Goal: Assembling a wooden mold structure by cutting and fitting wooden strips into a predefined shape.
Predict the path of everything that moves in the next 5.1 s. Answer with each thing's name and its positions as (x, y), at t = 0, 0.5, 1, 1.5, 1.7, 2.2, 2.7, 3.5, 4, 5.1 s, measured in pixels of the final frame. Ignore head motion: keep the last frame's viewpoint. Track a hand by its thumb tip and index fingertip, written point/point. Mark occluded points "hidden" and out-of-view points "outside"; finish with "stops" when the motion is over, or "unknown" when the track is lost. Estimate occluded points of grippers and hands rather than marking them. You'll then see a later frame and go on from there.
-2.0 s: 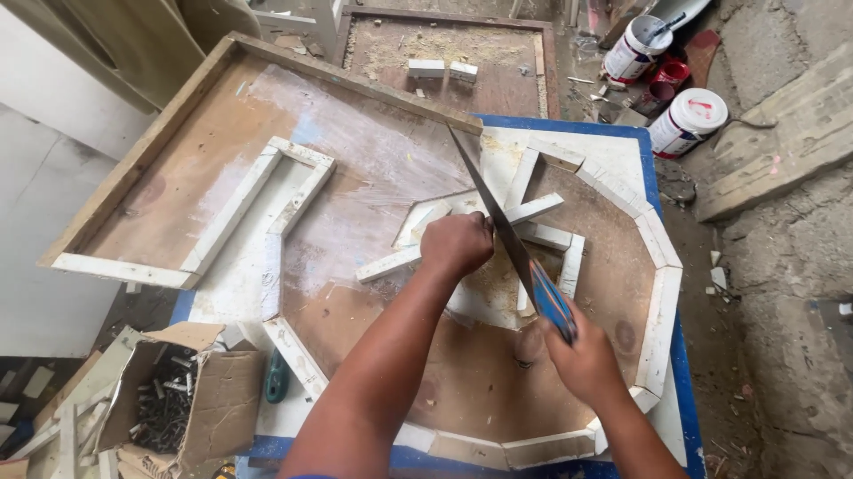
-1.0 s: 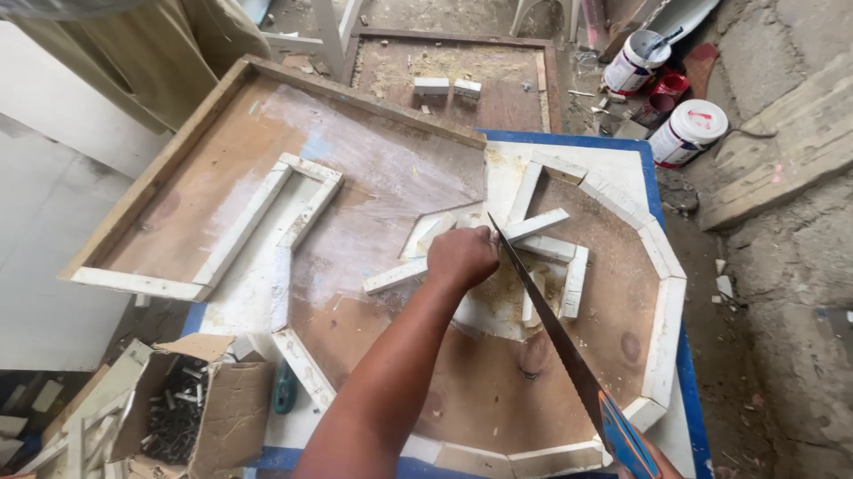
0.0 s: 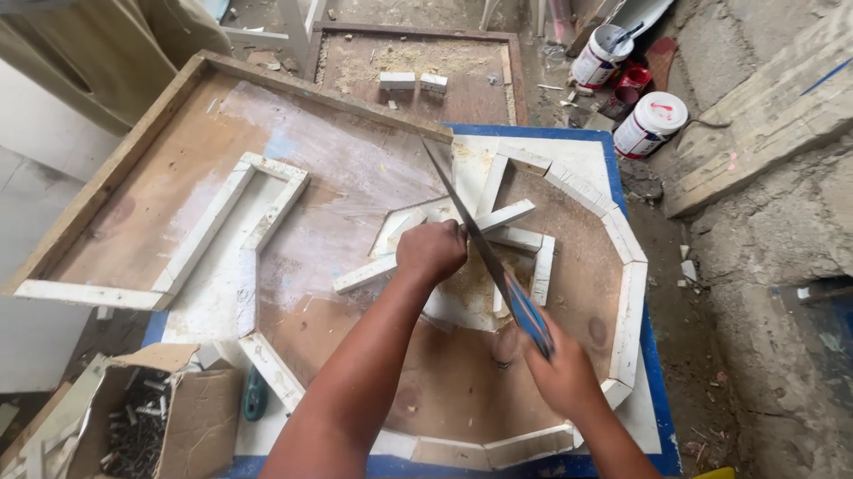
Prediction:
hand saw with blue handle: (490, 262) (471, 224) (504, 282) (545, 348) (477, 239) (518, 303) (549, 355) (492, 261) (536, 329) (543, 350)
right hand: (532, 345)/(531, 308) (511, 319)/(506, 280) (541, 356)/(543, 322) (580, 398)/(585, 365) (520, 325)/(518, 289) (558, 387)/(555, 351) (594, 389)/(596, 369) (536, 347)/(530, 311) (575, 407)/(575, 368) (600, 407)/(599, 379)

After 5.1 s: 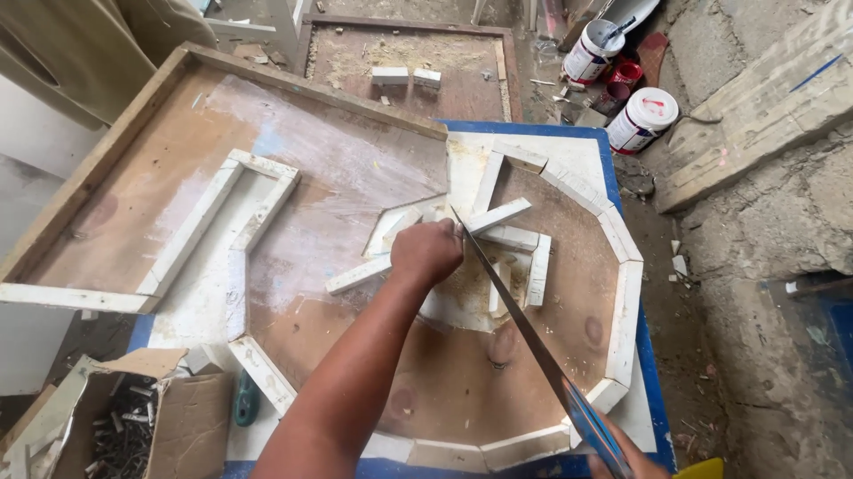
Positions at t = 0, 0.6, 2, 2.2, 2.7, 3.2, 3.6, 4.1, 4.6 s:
hand saw with blue handle: (538, 349) (525, 321) (548, 353) (481, 250) (528, 323) (546, 354) (476, 248) (484, 254) (532, 327)
right hand: (596, 406)/(594, 377) (572, 405)/(571, 363) (588, 420)/(588, 382) (523, 339)/(519, 302) (561, 385)/(565, 356) (603, 442)/(596, 397) (523, 339)/(518, 296) (524, 341)/(521, 302) (574, 408)/(576, 368)

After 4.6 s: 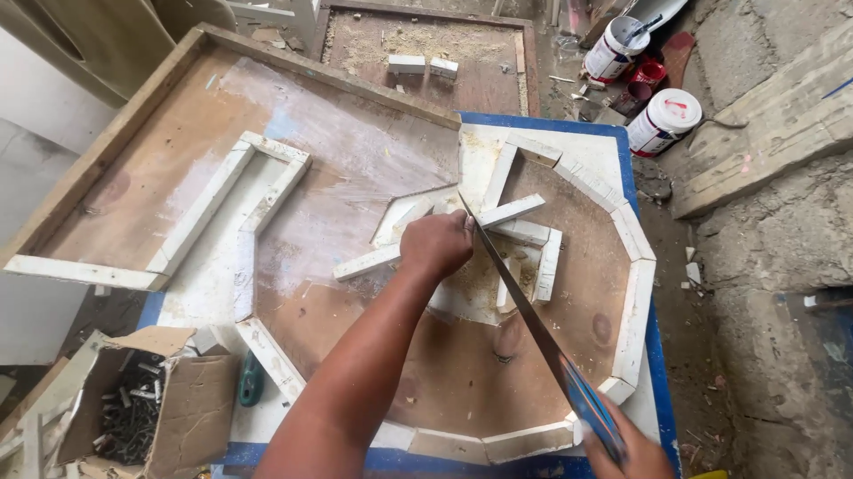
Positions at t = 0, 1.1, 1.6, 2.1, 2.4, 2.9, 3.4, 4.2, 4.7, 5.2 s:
hand saw with blue handle: (537, 327) (489, 231) (507, 212) (514, 227) (557, 342) (540, 291) (514, 234) (544, 306) (509, 230) (548, 329)
long white wooden strip: (389, 254) (392, 256) (409, 241) (405, 239) stops
left hand: (471, 220)/(460, 233) (471, 238)/(459, 227) (482, 224)/(470, 220) (496, 206)/(469, 223) stops
right hand: (576, 411)/(579, 370) (519, 311)/(519, 274) (536, 295)/(539, 260) (543, 307)/(545, 271) (609, 399)/(606, 383) (575, 382)/(577, 344) (550, 333)/(546, 294) (584, 402)/(589, 366) (538, 312)/(539, 276) (581, 416)/(588, 381)

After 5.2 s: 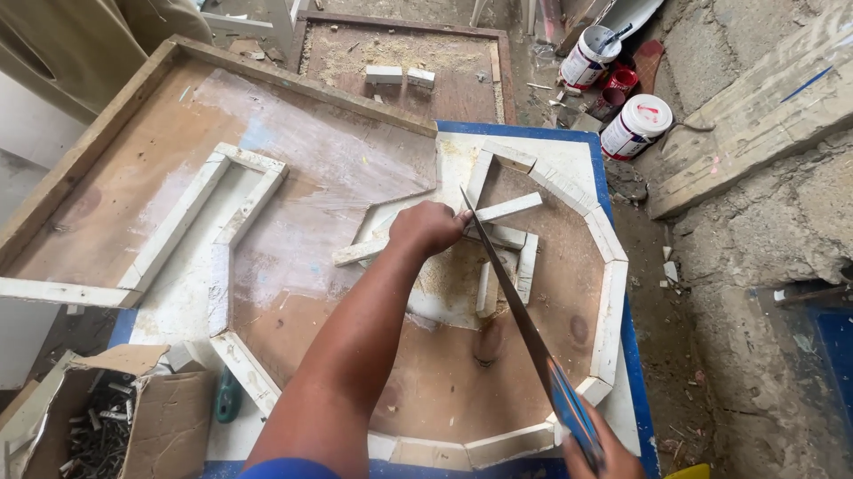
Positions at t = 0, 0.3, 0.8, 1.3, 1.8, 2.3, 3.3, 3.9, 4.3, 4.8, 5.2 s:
hand saw with blue handle: (528, 330) (496, 255) (529, 328) (535, 352) (516, 307) (498, 259) (533, 339) (528, 315) (505, 275) (523, 317) (530, 326)
right hand: (560, 414)/(568, 379) (531, 349)/(537, 320) (560, 416)/(569, 379) (576, 440)/(583, 401) (555, 400)/(559, 363) (531, 347)/(530, 308) (567, 430)/(578, 393) (567, 415)/(568, 366) (546, 371)/(548, 337) (569, 380)/(571, 352) (567, 403)/(574, 372)

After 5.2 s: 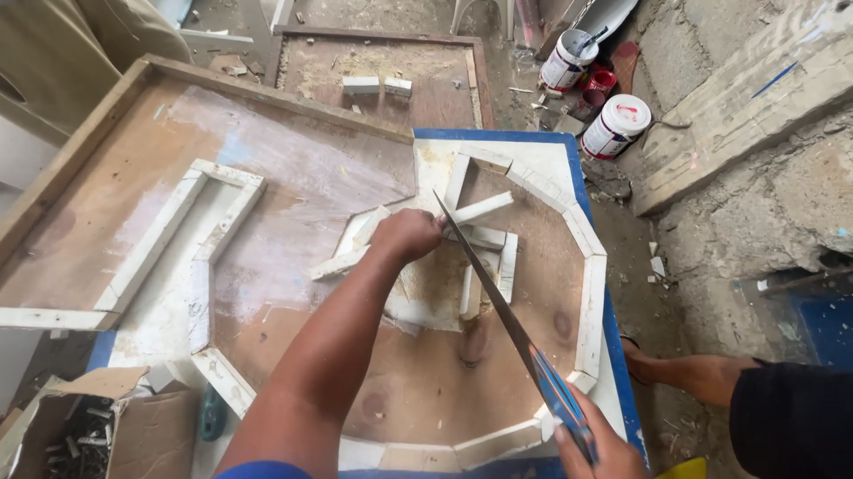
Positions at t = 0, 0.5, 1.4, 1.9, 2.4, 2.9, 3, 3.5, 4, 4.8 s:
hand saw with blue handle: (513, 326) (491, 299) (556, 312) (556, 264) (544, 239) stops
long white wooden strip: (363, 255) (368, 258) (332, 241) stops
short white wooden strip: hidden (492, 222) (504, 216) (449, 233) (391, 332) (382, 321) stops
small angled wooden block: (471, 291) (471, 291) (471, 291) (471, 291) (469, 293) (479, 329) (481, 334) (488, 319) stops
left hand: (450, 215)/(434, 237) (450, 217)/(434, 239) (478, 218)/(499, 196) (434, 247)/(437, 235) (379, 345)/(385, 326) (461, 339)/(464, 316) (459, 339)/(457, 327) (470, 333)/(461, 326) (474, 343)/(463, 334) (457, 341)/(459, 323)
right hand: (553, 401)/(560, 370) (531, 379)/(534, 345) (557, 409)/(582, 385) (527, 341)/(551, 310) (475, 291)/(487, 261) (486, 345)/(485, 313) (504, 347)/(505, 317) (505, 321)/(512, 298) (503, 320)/(507, 302) (506, 318)/(499, 305)

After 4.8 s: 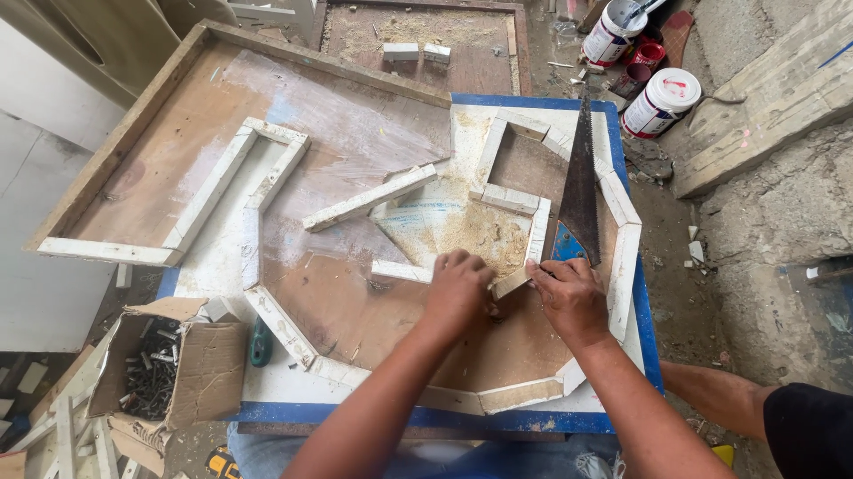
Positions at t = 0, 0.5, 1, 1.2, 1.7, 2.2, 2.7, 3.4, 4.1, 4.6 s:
short white wooden strip: (409, 273) (438, 278) (465, 285) (464, 286) (456, 285) stops
left hand: (484, 300)/(487, 282) (457, 296)/(461, 282) (474, 305)/(482, 277) (475, 304)/(481, 282) (483, 303)/(485, 286) (485, 299)/(484, 286) stops
right hand: (533, 281)/(527, 268) (533, 281)/(529, 268) (532, 281)/(527, 267) (532, 281)/(527, 267) (532, 281)/(527, 267) (533, 280)/(527, 267) (532, 282)/(526, 267) (532, 280)/(526, 264) (509, 294)/(501, 277) (508, 295)/(503, 285)

